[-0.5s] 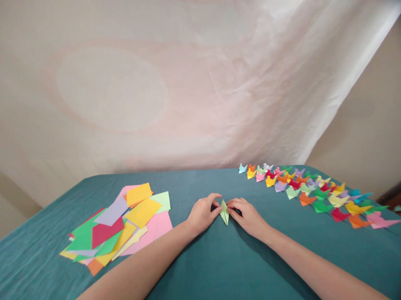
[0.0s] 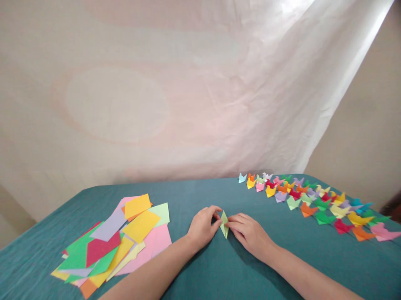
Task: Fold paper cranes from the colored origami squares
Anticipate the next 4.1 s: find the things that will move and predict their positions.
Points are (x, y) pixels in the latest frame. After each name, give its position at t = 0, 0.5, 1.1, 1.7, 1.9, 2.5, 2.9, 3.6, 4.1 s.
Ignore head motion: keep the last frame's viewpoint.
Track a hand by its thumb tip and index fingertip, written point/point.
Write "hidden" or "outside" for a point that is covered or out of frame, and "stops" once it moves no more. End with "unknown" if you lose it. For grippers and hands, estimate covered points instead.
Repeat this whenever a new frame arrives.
left hand: (220, 223)/(222, 214) (226, 230)/(230, 225) (226, 236)/(229, 225) (225, 239)/(227, 227) (222, 238)/(226, 229) (227, 248)/(227, 225) (227, 239)/(228, 222) (222, 228)/(225, 214) (224, 237)/(228, 226)
right hand: (232, 228)/(223, 230) (233, 230)/(222, 228) (236, 232)/(224, 229) (238, 236)/(224, 233) (239, 236)/(223, 232) (239, 242)/(223, 234) (245, 246)/(224, 238) (248, 249)/(224, 239) (246, 247)/(222, 237)

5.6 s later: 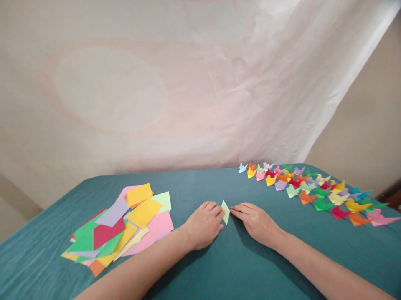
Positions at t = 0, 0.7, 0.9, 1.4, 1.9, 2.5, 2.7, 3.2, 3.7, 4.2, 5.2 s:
left hand: (226, 227)/(227, 215) (226, 228)/(227, 214) (227, 231)/(227, 215) (229, 237)/(228, 216) (226, 234)/(225, 223) (221, 221)/(225, 216) (220, 223)/(225, 214) (221, 223)/(226, 213) (220, 218)/(224, 217) (219, 215)/(225, 215) (218, 206)/(215, 202)
right hand: (241, 217)/(229, 212) (240, 217)/(229, 213) (240, 217)/(228, 213) (242, 218)/(225, 213) (239, 218)/(222, 212) (233, 219)/(220, 215) (232, 221)/(221, 217) (239, 225)/(224, 226) (225, 214)/(225, 202) (223, 214)/(228, 208) (221, 205)/(224, 197)

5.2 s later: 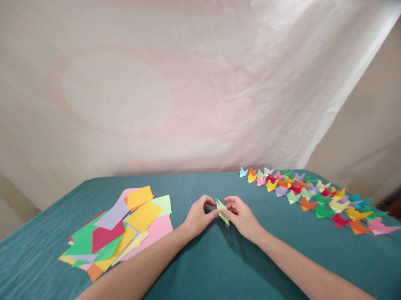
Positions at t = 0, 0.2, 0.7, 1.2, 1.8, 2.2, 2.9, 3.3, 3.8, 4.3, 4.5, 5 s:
light green folded origami paper: (223, 212) (222, 213) (221, 216) (224, 215) (229, 217) (229, 220) stops
left hand: (219, 210)/(217, 207) (223, 212)/(218, 201) (223, 208)/(220, 211) (223, 208)/(221, 210) (223, 208)/(223, 210) (225, 211)/(221, 214) (221, 210)/(221, 213) (221, 208)/(222, 213) (225, 209)/(222, 213) (224, 210)/(222, 212) (225, 210)/(222, 213) (224, 208)/(219, 215)
right hand: (223, 210)/(225, 202) (221, 210)/(223, 205) (221, 212)/(224, 212) (224, 210)/(221, 214) (226, 211)/(226, 217) (226, 215)/(228, 220) stops

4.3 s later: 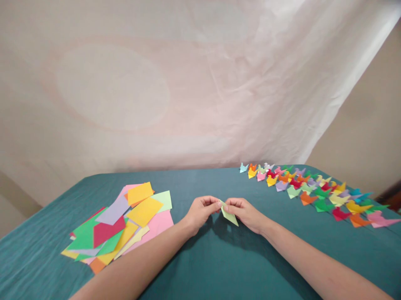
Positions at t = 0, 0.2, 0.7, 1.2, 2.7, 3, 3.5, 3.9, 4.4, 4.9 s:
light green folded origami paper: (229, 215) (228, 215) (228, 216) (226, 214) (221, 217) (221, 216) (223, 210) (223, 211) (224, 211) (221, 206)
left hand: (224, 204)/(222, 207) (225, 205)/(222, 208) (224, 203)/(219, 210) (222, 201)/(220, 206) (224, 204)/(219, 210) (219, 198)/(219, 211) (223, 203)/(220, 214) (222, 204)/(219, 214) (223, 205)/(220, 214) (219, 201)/(217, 211)
right hand: (225, 208)/(228, 215) (224, 208)/(227, 214) (224, 210)/(227, 215) (222, 205)/(225, 214) (219, 213)/(226, 219) (221, 210)/(226, 218) (225, 204)/(228, 213) (224, 202)/(228, 209) (228, 197)/(229, 208) (222, 208)/(227, 214)

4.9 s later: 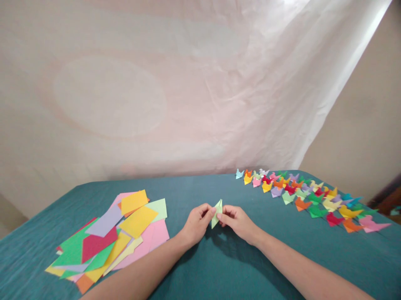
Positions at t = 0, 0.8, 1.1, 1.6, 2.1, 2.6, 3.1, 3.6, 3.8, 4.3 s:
light green folded origami paper: (217, 214) (221, 207) (219, 210) (216, 214) (215, 208) (216, 217) (218, 219) stops
left hand: (215, 209)/(213, 220) (222, 217)/(214, 227) (224, 224)/(220, 212) (219, 217)/(222, 213) (219, 211)/(216, 212) (220, 212)/(218, 215) stops
right hand: (218, 216)/(223, 223) (224, 204)/(228, 215) (222, 206)/(224, 217) (222, 211)/(220, 222) (221, 212)/(222, 214) (224, 210)/(222, 214) (224, 209)/(221, 203) (224, 211)/(219, 209) (224, 211)/(219, 208) (223, 211)/(220, 211)

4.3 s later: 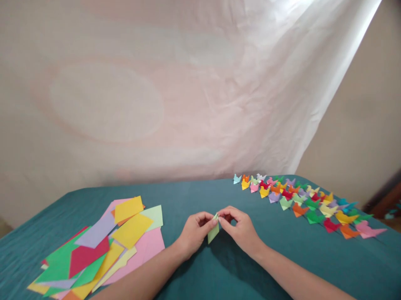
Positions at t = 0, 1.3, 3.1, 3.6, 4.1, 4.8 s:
light green folded origami paper: (214, 229) (213, 231) (211, 231) (214, 228) (214, 229) (223, 228)
left hand: (218, 221)/(217, 224) (218, 220)/(220, 221) (216, 216)/(215, 224) (215, 214)/(219, 217) stops
right hand: (221, 219)/(218, 219) (221, 219)/(218, 222) outside unknown

